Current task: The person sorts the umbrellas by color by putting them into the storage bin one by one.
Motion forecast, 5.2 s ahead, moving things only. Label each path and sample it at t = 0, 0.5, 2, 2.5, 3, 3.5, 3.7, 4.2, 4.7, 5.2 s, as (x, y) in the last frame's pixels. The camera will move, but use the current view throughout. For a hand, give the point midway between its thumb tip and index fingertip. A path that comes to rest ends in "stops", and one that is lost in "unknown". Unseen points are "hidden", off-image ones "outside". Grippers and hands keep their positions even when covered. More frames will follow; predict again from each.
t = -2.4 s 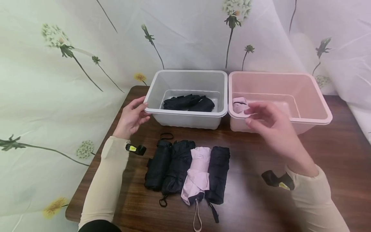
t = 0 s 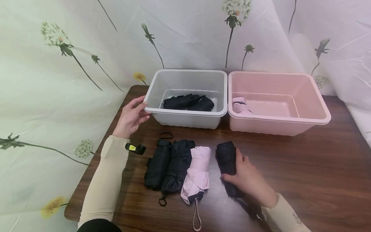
black folded umbrella: (229, 169) (229, 169) (241, 143) (245, 128) (250, 110) (250, 90) (248, 87) (243, 80) (231, 78) (224, 81)
right hand: (223, 162) (223, 160) (233, 137) (235, 122) (238, 106) (240, 87) (239, 82) (233, 77) (222, 76) (216, 77)

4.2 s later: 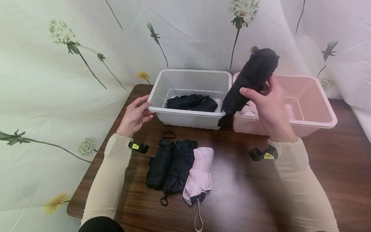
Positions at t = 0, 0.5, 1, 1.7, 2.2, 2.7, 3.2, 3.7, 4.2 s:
black folded umbrella: (249, 82) (237, 79) (230, 82) (222, 86) (218, 100) stops
right hand: (239, 78) (227, 77) (221, 78) (219, 81) (221, 83) (224, 82) (227, 91) (218, 116) (204, 145)

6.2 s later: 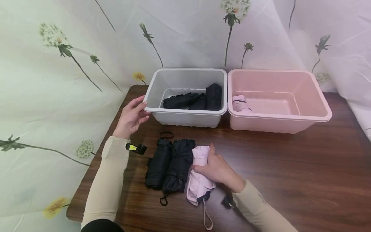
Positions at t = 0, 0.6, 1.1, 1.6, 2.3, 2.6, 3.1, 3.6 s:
pink folded umbrella: (200, 175) (204, 174) (207, 170) (213, 164) (223, 155) (232, 146) (244, 132) (257, 123)
right hand: (196, 154) (196, 158) (198, 155) (205, 151) (216, 141) (223, 132) (238, 120) (251, 115)

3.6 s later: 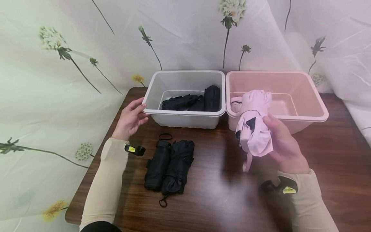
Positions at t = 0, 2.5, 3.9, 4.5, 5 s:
pink folded umbrella: (254, 123) hidden (276, 92) (258, 104) (258, 104)

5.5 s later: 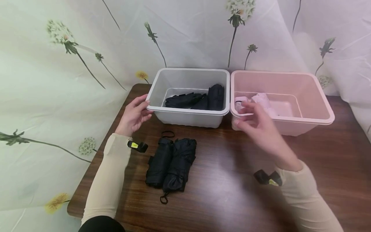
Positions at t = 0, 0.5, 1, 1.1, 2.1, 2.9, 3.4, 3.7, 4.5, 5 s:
loosely folded black umbrella: (180, 165) (180, 165) (180, 165) (179, 165) (187, 165) (207, 155) (209, 157) (211, 160) (211, 162) (212, 156)
right hand: (229, 113) (192, 140) (178, 146) (177, 147) (178, 149) (197, 148) (198, 154) (201, 158) (202, 160) (202, 154)

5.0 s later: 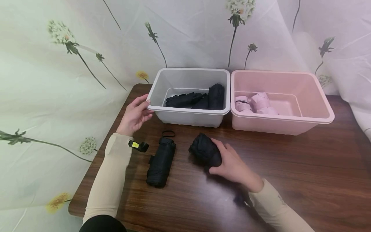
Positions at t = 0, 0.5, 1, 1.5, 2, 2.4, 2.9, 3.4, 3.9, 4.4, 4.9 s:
loosely folded black umbrella: (212, 155) (220, 144) (235, 133) (246, 126) (254, 120) (257, 114) (260, 99) (258, 81) (245, 76) (235, 78) (223, 77)
right hand: (203, 153) (209, 141) (225, 128) (236, 122) (243, 117) (248, 110) (250, 96) (252, 75) (243, 65) (231, 72) (217, 73)

